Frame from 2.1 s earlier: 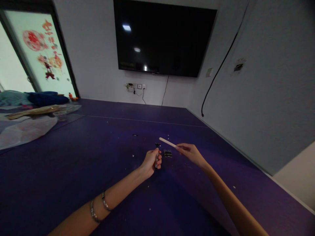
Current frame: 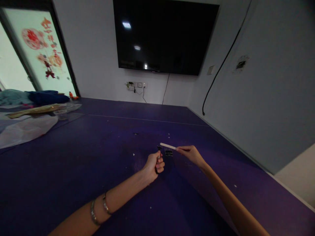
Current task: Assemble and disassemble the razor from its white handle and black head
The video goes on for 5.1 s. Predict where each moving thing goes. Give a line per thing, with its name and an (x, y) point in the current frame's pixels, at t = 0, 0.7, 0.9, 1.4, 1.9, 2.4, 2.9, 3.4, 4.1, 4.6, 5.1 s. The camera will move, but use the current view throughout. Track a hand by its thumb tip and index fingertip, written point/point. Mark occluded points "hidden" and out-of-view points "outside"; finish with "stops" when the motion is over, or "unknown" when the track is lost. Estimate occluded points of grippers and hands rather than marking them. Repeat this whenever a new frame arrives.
gray and black razor handle: (158, 161) (156, 150) (156, 149) (157, 149) (157, 150) (157, 150) (156, 149) (155, 149) (155, 150) (154, 149) (151, 143)
white toothbrush: (174, 148) (179, 136) (172, 143) (161, 159) (162, 155) (163, 158) (162, 159) (175, 143) (175, 151) (178, 153) (186, 137)
left hand: (160, 152)/(161, 156) (159, 142)/(160, 147) (158, 142)/(159, 145) (160, 144)/(160, 146) (160, 144)/(160, 147) (160, 144)/(160, 147) (160, 143)/(160, 147) (158, 148)/(161, 148) (158, 149)/(160, 152) (156, 147)/(160, 148) (153, 139)/(156, 140)
right hand: (177, 150)/(175, 151) (181, 141)/(178, 141) (173, 147)/(172, 150) (161, 164)/(157, 168) (161, 162)/(158, 166) (162, 162)/(159, 167) (162, 165)/(158, 168) (183, 148)/(177, 141) (184, 153)/(177, 148) (185, 155)/(178, 151) (186, 138)/(182, 138)

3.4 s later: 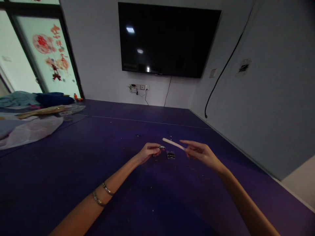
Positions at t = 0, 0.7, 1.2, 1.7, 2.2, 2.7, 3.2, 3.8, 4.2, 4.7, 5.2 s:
gray and black razor handle: (157, 151) (157, 152) (157, 151) (153, 145) (154, 145) (155, 146) (155, 147) (154, 147) (154, 146) (155, 145) (160, 149)
white toothbrush: (178, 146) (177, 153) (181, 156) (189, 140) (167, 167) stops
black razor head cartridge: hidden hidden hidden hidden hidden hidden hidden (170, 152) (171, 149) (169, 147) (166, 137)
left hand: (161, 150)/(164, 151) (160, 151)/(162, 154) (159, 149)/(162, 150) (155, 141)/(159, 143) (156, 140)/(160, 142) (157, 142)/(161, 144) (157, 143)/(160, 145) (157, 142)/(160, 144) (157, 142)/(159, 144) (156, 141)/(160, 140) (163, 151)/(161, 146)
right hand: (186, 150)/(180, 143) (186, 155)/(180, 151) (188, 157)/(181, 154) (189, 141)/(185, 141) (166, 161)/(167, 166) (163, 160)/(165, 163) (174, 153)/(171, 152) (173, 154)/(171, 154) (174, 150)/(171, 151) (174, 149)/(169, 147) (169, 140)/(167, 134)

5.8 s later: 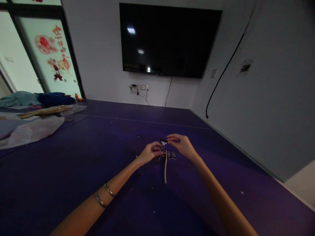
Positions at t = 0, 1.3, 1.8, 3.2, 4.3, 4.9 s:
gray and black razor handle: (161, 150) (161, 152) (162, 151) (157, 149) (159, 162) (159, 164)
black razor head cartridge: (164, 140) (164, 141) (164, 141) (154, 136) (160, 152) (159, 152)
left hand: (164, 154)/(162, 148) (164, 155)/(162, 149) (165, 154)/(163, 149) (161, 146)/(156, 145) (148, 136)/(148, 141) (135, 136)/(136, 136)
right hand: (168, 142)/(167, 137) (171, 142)/(172, 142) (172, 143)/(171, 143) (155, 154)/(157, 156) (158, 164)/(160, 170) (180, 154)/(181, 159)

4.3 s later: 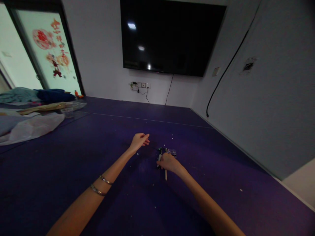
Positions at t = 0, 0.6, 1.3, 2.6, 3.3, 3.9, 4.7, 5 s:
black razor head cartridge: (139, 133) (139, 133) (139, 133) (172, 146) (174, 150) stops
left hand: (149, 134)/(148, 139) (135, 134)/(136, 133) (137, 133)/(139, 134) (170, 145)/(171, 146) (172, 157)/(173, 151) (170, 157)/(173, 151) (170, 157)/(172, 154) (170, 157)/(172, 154)
right hand: (159, 162)/(161, 167) (180, 152)/(182, 156) (185, 158)/(186, 163) (176, 146)/(173, 146) (177, 150)/(175, 151) (176, 151)/(173, 152) (176, 153)/(172, 153) (177, 154)/(172, 154)

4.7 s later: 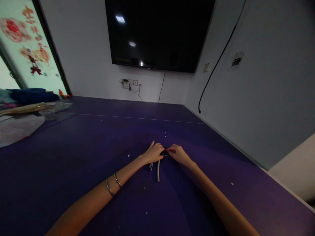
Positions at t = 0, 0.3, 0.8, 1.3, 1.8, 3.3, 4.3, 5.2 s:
gray and black razor handle: (151, 166) (151, 166) (150, 167) (152, 160) (158, 154) (201, 163) stops
white toothbrush: (158, 167) (158, 167) (158, 167) (158, 167) (158, 167) (159, 159) (207, 156) (210, 165)
black razor head cartridge: hidden hidden hidden (153, 149) (159, 140) (194, 151) stops
left hand: (163, 156)/(165, 153) (163, 156)/(165, 153) (156, 159)/(152, 159) (155, 164)/(151, 163) (158, 158)/(155, 159) (158, 163)/(156, 165) (166, 151)/(163, 150) (163, 154)/(164, 147)
right hand: (169, 151)/(165, 152) (170, 152)/(165, 153) (173, 149)/(168, 148) (168, 150)/(164, 147) (158, 152)/(157, 150) (199, 157)/(196, 157) (205, 152)/(202, 151) (209, 160)/(208, 161)

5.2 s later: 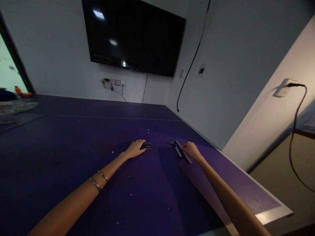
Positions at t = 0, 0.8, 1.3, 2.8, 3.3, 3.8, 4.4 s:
clear tray of razor cartridges: (147, 146) (164, 151) (186, 146) hidden (187, 150) stops
left hand: (146, 148)/(147, 142) (163, 157)/(162, 147) (149, 149)/(148, 142) (127, 144)/(125, 139) (115, 147)/(113, 142) (113, 148)/(113, 143) (113, 148)/(112, 143)
right hand: (183, 149)/(183, 150) (165, 158)/(162, 147) (188, 151)/(184, 143) (168, 143)/(165, 139) (153, 153)/(152, 148) stops

